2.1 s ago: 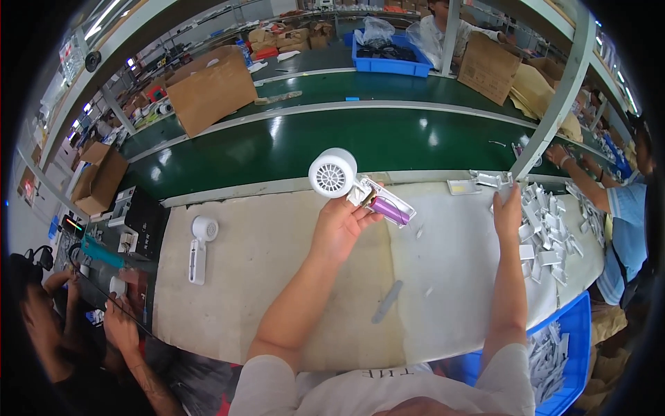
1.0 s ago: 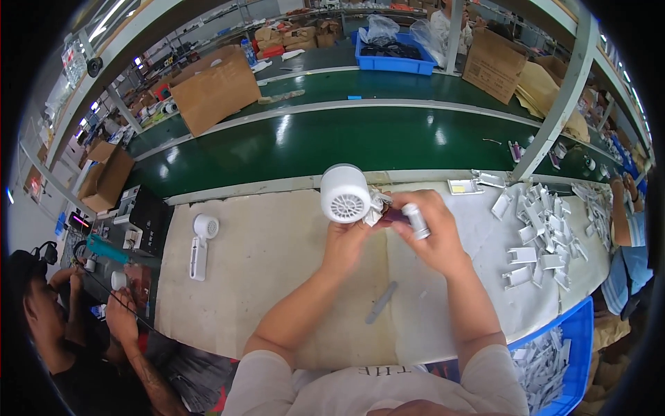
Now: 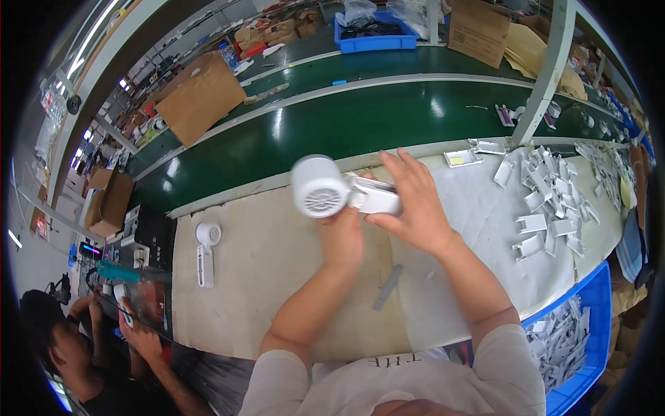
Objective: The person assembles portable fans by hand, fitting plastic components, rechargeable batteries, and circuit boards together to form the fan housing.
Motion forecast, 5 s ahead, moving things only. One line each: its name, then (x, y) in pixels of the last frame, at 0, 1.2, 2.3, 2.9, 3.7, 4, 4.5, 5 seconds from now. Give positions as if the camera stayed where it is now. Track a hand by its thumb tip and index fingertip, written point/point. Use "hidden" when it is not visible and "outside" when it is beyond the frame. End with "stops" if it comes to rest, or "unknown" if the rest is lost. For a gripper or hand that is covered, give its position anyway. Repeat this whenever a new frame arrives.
white handheld fan with purple battery: (345, 192) (221, 240) (225, 236) stops
white handheld fan with purple battery: (509, 114) (506, 121) (375, 194) (384, 224) (389, 203) (387, 210) (385, 226) (362, 203)
white plastic handle cover: (376, 200) hidden (220, 255) stops
left hand: (356, 197)/(346, 175) (223, 253)/(215, 239) (343, 183)/(358, 175) (352, 189)/(373, 191) (369, 220)/(371, 215) (369, 227)/(365, 217) (376, 242)/(374, 231) (353, 204)/(364, 205)
right hand: (383, 205)/(386, 162) (500, 123)/(502, 125) (377, 229)/(387, 201) (407, 205)/(375, 191) (411, 199)/(400, 179) (411, 209)/(397, 181) (407, 230)/(389, 196) (559, 184)/(564, 178)

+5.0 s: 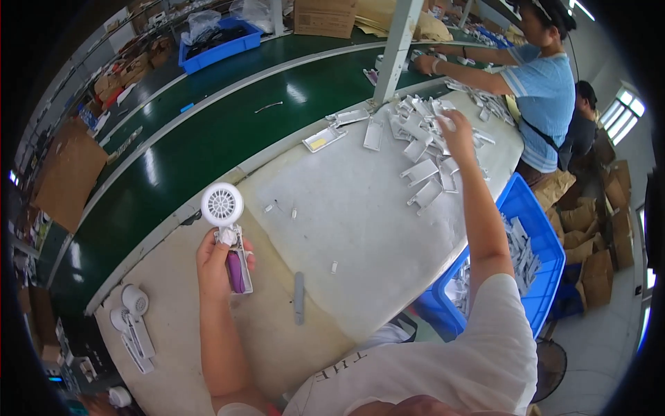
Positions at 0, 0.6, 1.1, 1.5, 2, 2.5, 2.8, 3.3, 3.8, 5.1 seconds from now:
white handheld fan with purple battery: (230, 233) (251, 228) (233, 224) (207, 222) (231, 227) (237, 232) (228, 228) (207, 230) (211, 232) (191, 241)
white plastic handle cover: hidden (333, 211) (299, 226) (261, 198) (246, 201) (250, 206) (243, 206) (227, 234) (243, 240) (224, 233)
left hand: (223, 237)/(235, 232) (241, 235)/(253, 231) (223, 229)/(233, 218) (199, 230)/(199, 210) (234, 241)/(218, 214) (244, 249)/(233, 227) (234, 243)/(225, 220) (201, 236)/(200, 214) (208, 240)/(200, 215) (186, 248)/(178, 225)
right hand: (434, 124)/(438, 117) (391, 168)/(392, 159) (315, 211)/(308, 189) (283, 208)/(268, 174) (251, 220)/(241, 179) (253, 227)/(240, 188) (252, 218)/(236, 176) (244, 241)/(218, 209) (251, 253)/(219, 224) (236, 236)/(241, 228)

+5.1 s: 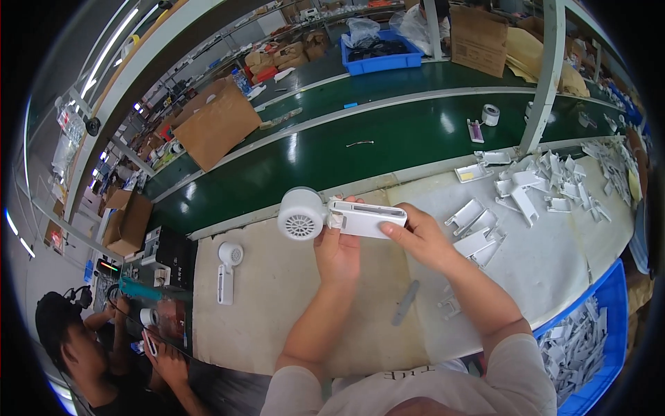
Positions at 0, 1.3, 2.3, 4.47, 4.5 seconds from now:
white handheld fan with purple battery: (335, 216) (237, 278) stops
white handheld fan with purple battery: (482, 123) (469, 119) (327, 240) (386, 244) (386, 246)
white plastic handle cover: (367, 222) (236, 297) stops
left hand: (337, 219)/(335, 198) (313, 268)/(311, 246) (348, 211)/(371, 203) (400, 263)/(395, 252) (401, 264)/(396, 253)
right hand: (384, 227)/(388, 222) (460, 133)/(472, 123) (389, 232)/(388, 224) (427, 252)/(407, 219) (426, 252)/(406, 218)

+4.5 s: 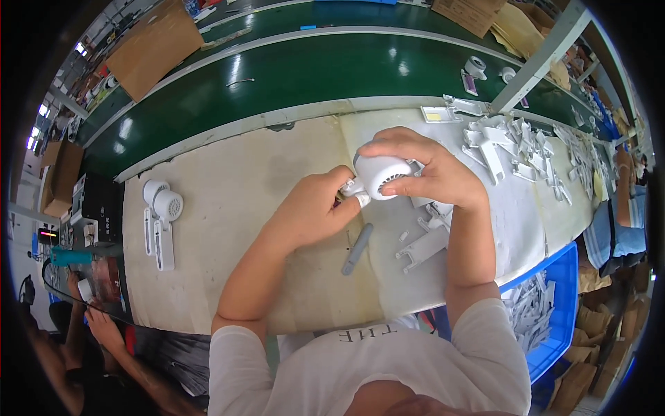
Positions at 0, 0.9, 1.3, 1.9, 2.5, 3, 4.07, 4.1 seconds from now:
white handheld fan with purple battery: (366, 184) (298, 136) (290, 128) (329, 149) (339, 156) (334, 146) (344, 157) (347, 160)
white plastic handle cover: hidden (420, 219) (429, 114) (404, 118) (399, 146) (373, 184) (403, 129) (403, 134)
left hand: (355, 205)/(348, 191) (305, 131)/(324, 119) (300, 129)/(313, 113) (335, 154)/(342, 141) (322, 168)/(314, 153) (334, 161)/(323, 150) (339, 175)/(337, 168) (342, 180)/(338, 172)
right hand: (390, 194)/(369, 151) (429, 218)/(421, 186) (416, 147)/(429, 78) (395, 141)/(399, 94) (365, 179)/(378, 120) (385, 133)/(371, 127) (389, 159)/(380, 105) (389, 163)/(382, 105)

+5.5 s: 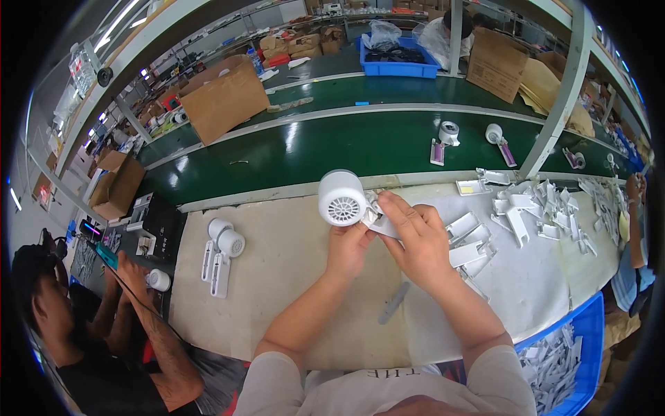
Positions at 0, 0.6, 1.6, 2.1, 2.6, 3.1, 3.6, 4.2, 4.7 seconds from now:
white handheld fan with purple battery: (362, 208) (337, 206) (249, 248) (244, 255) stops
white handheld fan with purple battery: (444, 141) (444, 141) (425, 140) (386, 169) (372, 236) (373, 236) (394, 231) (404, 241) (398, 251)
white plastic handle cover: (384, 224) (360, 215) (274, 256) (237, 274) stops
left hand: (365, 216)/(366, 199) (339, 209)/(332, 186) (251, 261)/(243, 245) (343, 193)/(360, 195) (352, 206)/(367, 209) (345, 212)/(359, 213) (373, 235)/(378, 230) (381, 256)/(377, 245) (391, 262)/(390, 256)
right hand: (392, 237)/(385, 199) (388, 220)/(390, 215) (413, 169)/(411, 165) (395, 190)/(398, 180) (384, 257)/(380, 226) (411, 238)/(391, 213) (428, 219)/(415, 202) (419, 252)/(405, 218) (425, 247)/(413, 215)

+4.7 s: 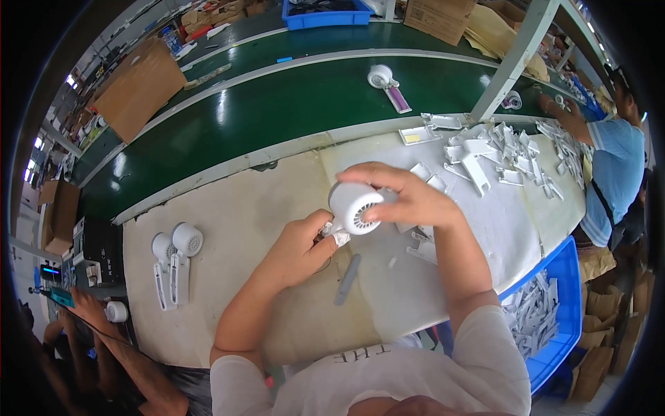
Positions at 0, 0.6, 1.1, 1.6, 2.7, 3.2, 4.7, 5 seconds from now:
white handheld fan with purple battery: (341, 220) (270, 188) (231, 172) (243, 173) (234, 217) (218, 248) (185, 252) (185, 252)
white handheld fan with purple battery: (389, 86) (389, 86) (389, 86) (389, 86) (389, 86) (337, 92) (314, 204) (317, 201)
white plastic handle cover: hidden (405, 198) (340, 212) (315, 199) (294, 210) hidden (182, 274) (182, 274)
left hand: (335, 236)/(333, 228) (270, 181)/(286, 163) (243, 172)/(247, 148) (256, 176)/(260, 154) (246, 218)/(236, 176) (224, 257)/(214, 241) (281, 181)/(295, 186) (276, 178)/(297, 181)
right hand: (372, 215)/(351, 179) (414, 222)/(391, 202) (370, 217)/(350, 197) (331, 215)/(311, 180) (310, 221)/(325, 210) (333, 126)/(352, 104) (342, 194)/(335, 162) (342, 200)/(331, 166)

